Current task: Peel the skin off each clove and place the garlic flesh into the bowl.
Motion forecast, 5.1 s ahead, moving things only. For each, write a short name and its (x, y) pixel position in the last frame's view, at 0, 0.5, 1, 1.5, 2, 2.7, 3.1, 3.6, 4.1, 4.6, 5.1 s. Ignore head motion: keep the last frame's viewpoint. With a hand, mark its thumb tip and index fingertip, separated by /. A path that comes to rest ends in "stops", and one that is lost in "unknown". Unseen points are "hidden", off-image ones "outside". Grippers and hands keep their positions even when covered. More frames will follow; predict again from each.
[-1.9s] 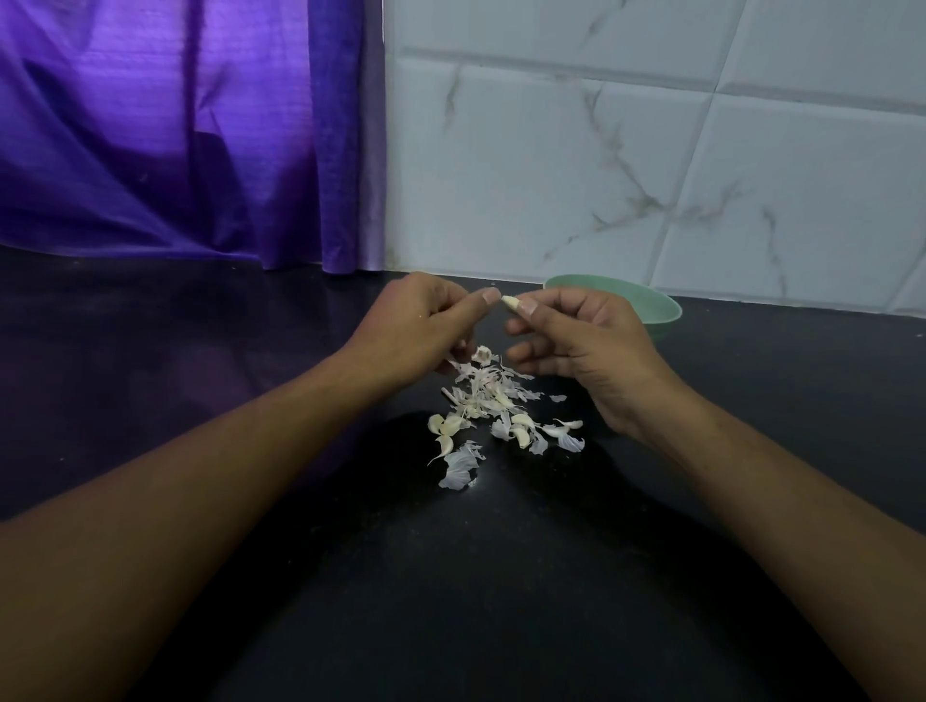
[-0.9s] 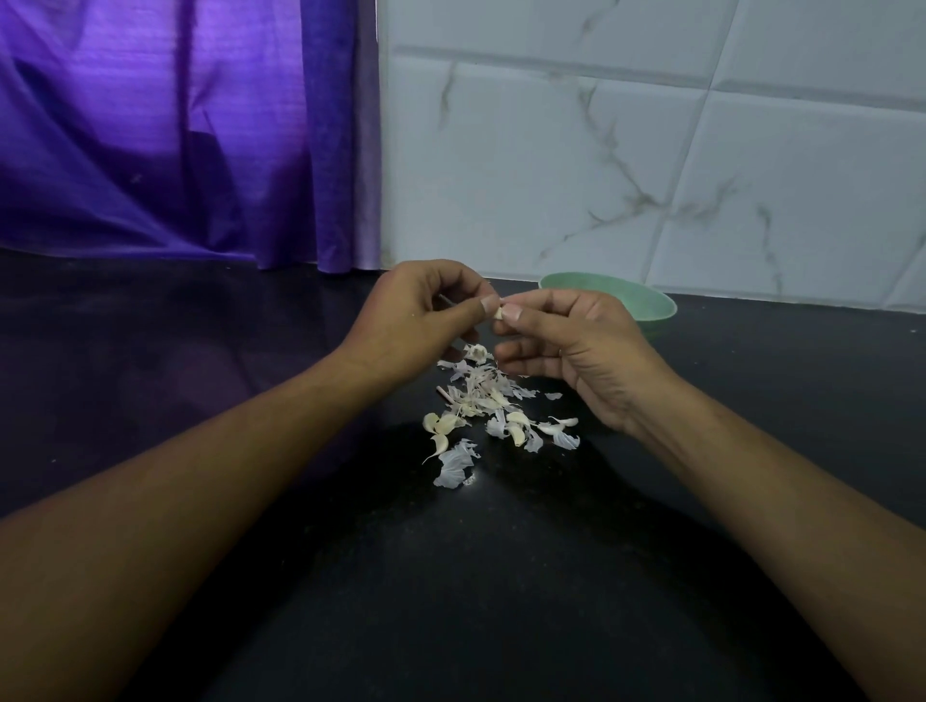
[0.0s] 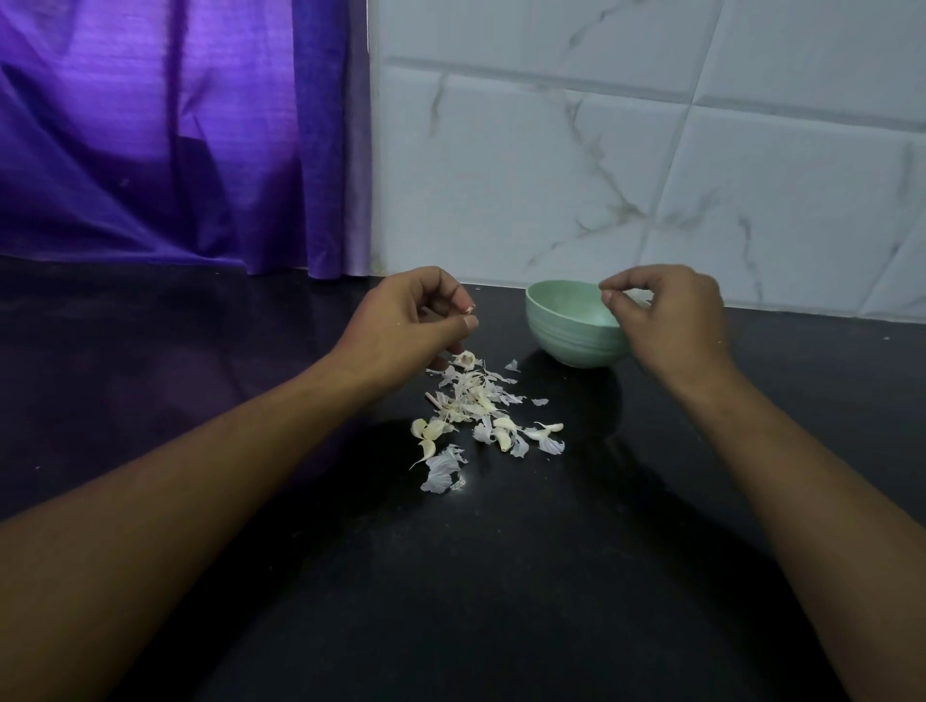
garlic clove with papery skin: (540, 436) (540, 436) (540, 436) (540, 436) (538, 434) (494, 352) (486, 347) (487, 337) (482, 328) (495, 310) (492, 323)
left hand: (472, 323)/(465, 317) (471, 315)/(479, 320) (473, 332)/(475, 329) (490, 330)/(443, 340) (497, 364)/(451, 357) (497, 342)/(483, 355) (482, 349)/(472, 346) (479, 332)/(473, 337) (475, 312)/(468, 333) (492, 327)/(475, 341) (485, 322)/(484, 334)
right hand: (613, 287)/(603, 285) (496, 326)/(517, 351) (502, 348)/(500, 348) (498, 344)/(544, 371) (545, 451)/(538, 430) (497, 369)/(495, 359) (487, 354)/(490, 346) (496, 349)/(500, 345) (492, 345)/(495, 327) (498, 322)/(495, 314) (493, 331)/(490, 321)

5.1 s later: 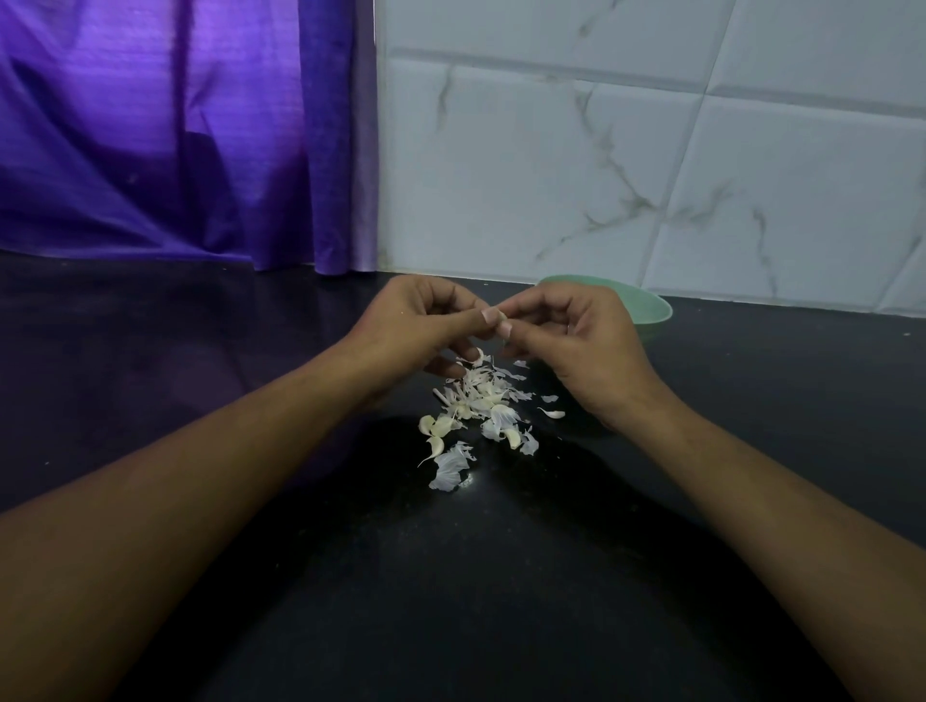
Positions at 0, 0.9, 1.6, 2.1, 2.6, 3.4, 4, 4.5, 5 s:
garlic clove with papery skin: (501, 318) (494, 324) (511, 300) (505, 309) (496, 320) (494, 327) (495, 326) (522, 279) (506, 303)
left hand: (494, 317)/(492, 329) (492, 330)/(491, 338) (477, 328)/(474, 341) (480, 307)/(472, 335) (486, 321)/(479, 331) (488, 329)/(485, 338) (490, 327)/(483, 336) (472, 337)/(473, 349) (491, 330)/(472, 339)
right hand: (502, 326)/(499, 316) (496, 332)/(495, 324) (506, 315)/(508, 303) (511, 320)/(498, 306) (503, 331)/(500, 321) (499, 336)/(501, 324) (496, 337)/(499, 327) (522, 290)/(517, 284) (514, 308)/(509, 306)

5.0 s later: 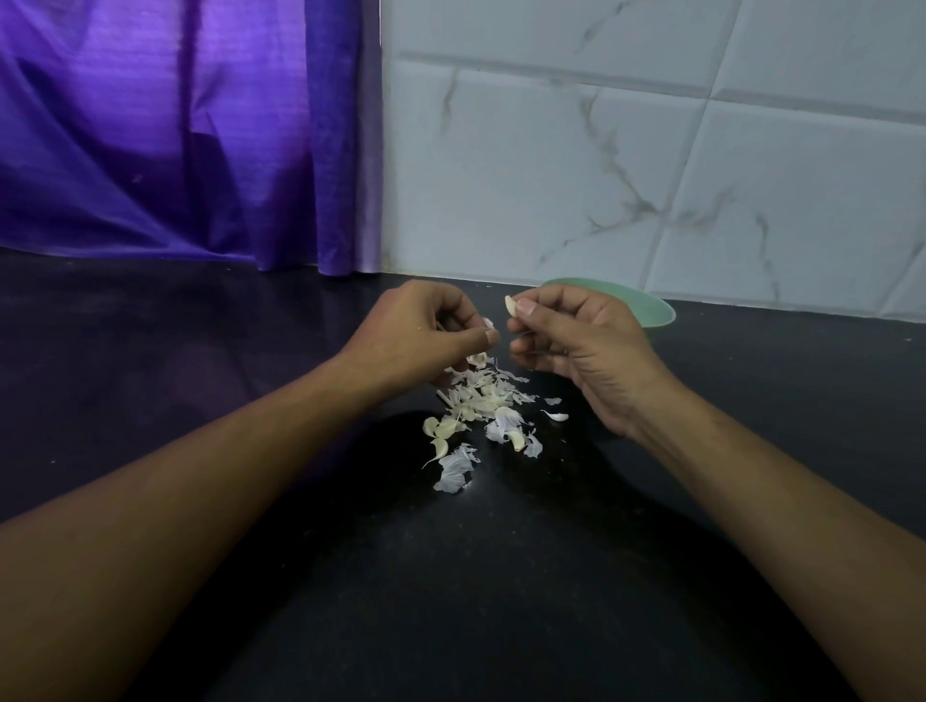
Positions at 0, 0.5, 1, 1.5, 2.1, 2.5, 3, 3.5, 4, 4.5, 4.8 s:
garlic clove with papery skin: (511, 305) (506, 320) (504, 323) (497, 329) (499, 322) (498, 328) (498, 341) (489, 348) (493, 327) (516, 299) (526, 299)
left hand: (495, 333)/(477, 341) (496, 317)/(494, 325) (496, 318)/(489, 327) (486, 330)/(486, 339) (486, 324)/(489, 337) (489, 318)/(479, 338) (492, 335)/(503, 355) (474, 342)/(483, 358) (487, 330)/(488, 344) (467, 330)/(465, 348) (461, 322)/(467, 343)
right hand: (519, 311)/(514, 308) (513, 321)/(512, 319) (508, 332)/(505, 323) (504, 336)/(495, 332) (503, 331)/(498, 326) (504, 336)/(495, 332) (503, 344)/(494, 341) (495, 353)/(489, 345) (497, 338)/(495, 333) (519, 304)/(514, 299) (531, 306)/(524, 300)

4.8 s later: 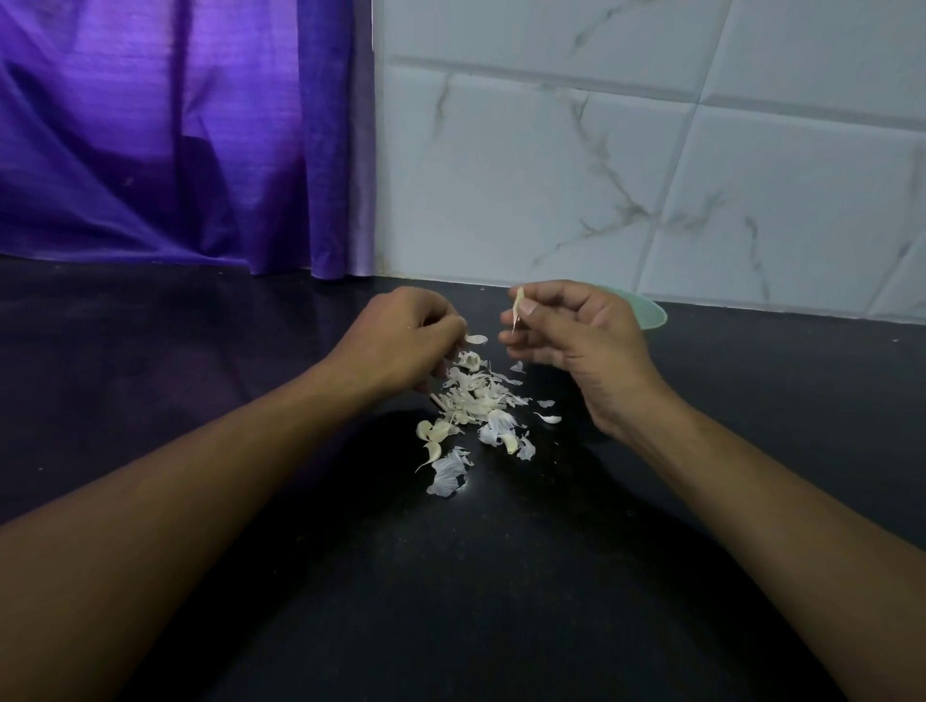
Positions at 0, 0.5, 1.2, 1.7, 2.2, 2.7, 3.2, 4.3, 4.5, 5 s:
garlic clove with papery skin: (518, 301) (505, 317) (495, 325) (492, 330) (507, 316) (494, 333) (492, 331) (520, 300) (504, 312) (501, 311)
left hand: (454, 324)/(460, 346) (489, 351)/(462, 350) (486, 329)/(485, 337) (484, 333)/(482, 341) (476, 332)/(482, 348) (496, 342)/(483, 339) (483, 327)/(472, 331) (490, 320)/(494, 330) (492, 322)/(494, 317) (490, 317)/(485, 314)
right hand: (523, 308)/(517, 302) (507, 334)/(503, 315) (500, 337)/(497, 328) (488, 344)/(486, 334) (506, 330)/(502, 311) (501, 332)/(501, 331) (497, 337)/(496, 335) (523, 308)/(523, 305) (514, 316)/(506, 310) (502, 326)/(502, 311)

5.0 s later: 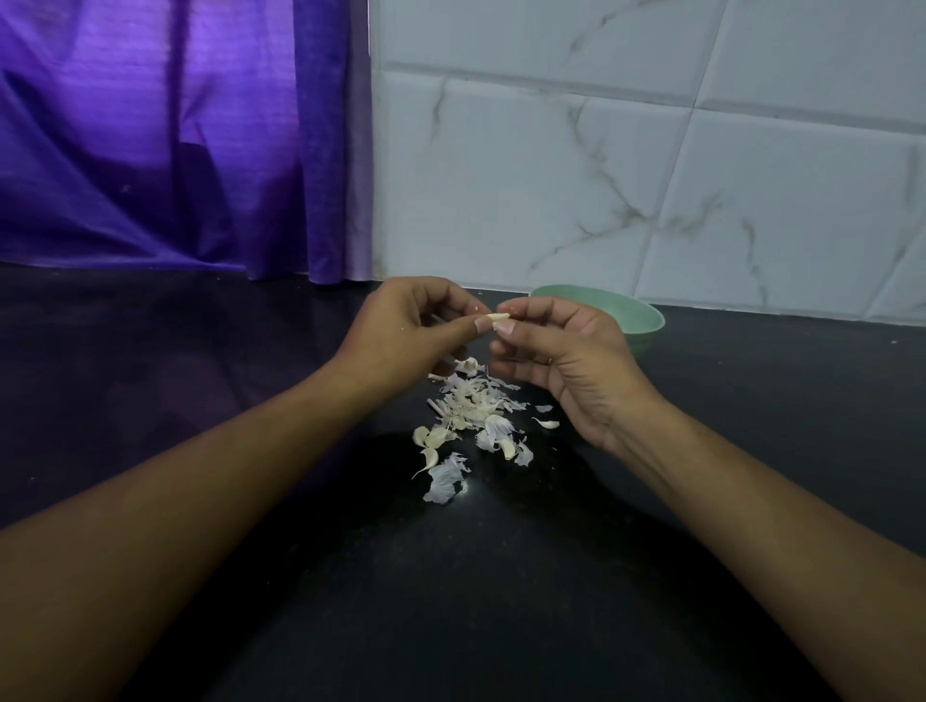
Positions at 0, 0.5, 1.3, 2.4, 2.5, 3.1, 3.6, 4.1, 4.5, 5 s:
garlic clove with papery skin: (498, 317) (501, 322) (488, 333) (486, 338) (493, 328) (490, 330) (504, 322) (499, 327) (505, 318) (514, 310)
left hand: (486, 323)/(482, 320) (486, 335)/(484, 339) (475, 325)/(476, 340) (475, 339)/(480, 356) (477, 343)/(478, 358) (490, 313)/(478, 335) (485, 324)/(478, 336) (507, 337)/(489, 328) (473, 313)/(476, 326) (481, 340)/(470, 333)
right hand: (499, 332)/(499, 317) (502, 331)/(499, 323) (497, 340)/(493, 334) (492, 345)/(489, 340) (496, 336)/(492, 330) (493, 348)/(495, 332) (500, 332)/(501, 318) (498, 335)/(501, 330) (511, 322)/(511, 314) (513, 321)/(524, 308)

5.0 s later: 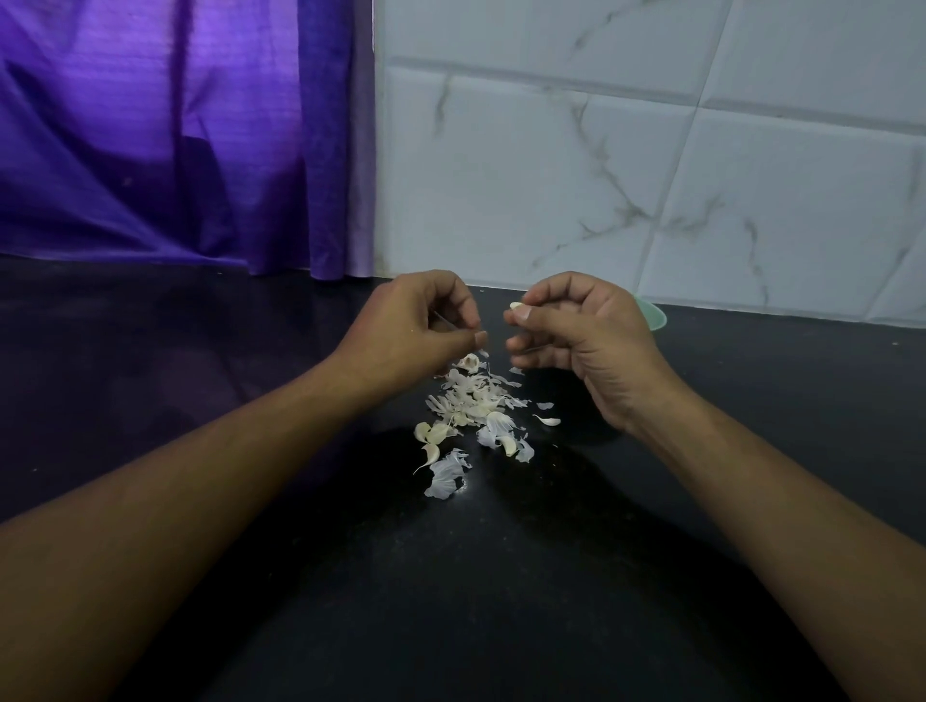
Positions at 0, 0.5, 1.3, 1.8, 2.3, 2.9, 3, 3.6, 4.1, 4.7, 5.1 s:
small curved garlic clove: (422, 431) (422, 431) (422, 431) (440, 431) (493, 353) (485, 351) (487, 347) (490, 346) (502, 336) (483, 350) (483, 355)
garlic clove with a long tail: (438, 431) (438, 431) (438, 431) (399, 466) (366, 497) stops
left hand: (483, 337)/(472, 329) (491, 331)/(485, 337) (462, 367)/(442, 368) (448, 379)/(441, 385) (487, 354)/(480, 355) (484, 362)/(480, 355) (482, 349)/(477, 348) (493, 353)/(481, 350) (482, 363)/(481, 369) (493, 357)/(475, 357) (494, 359)/(477, 355)
right hand: (516, 317)/(526, 305) (597, 266)/(595, 256) (461, 412)/(463, 401) (446, 433)/(441, 428) (483, 364)/(489, 353) (493, 360)/(495, 363) (493, 355)/(495, 355) (493, 349)/(494, 350) (516, 335)/(510, 338) (496, 348)/(495, 355) (495, 354)/(492, 360)

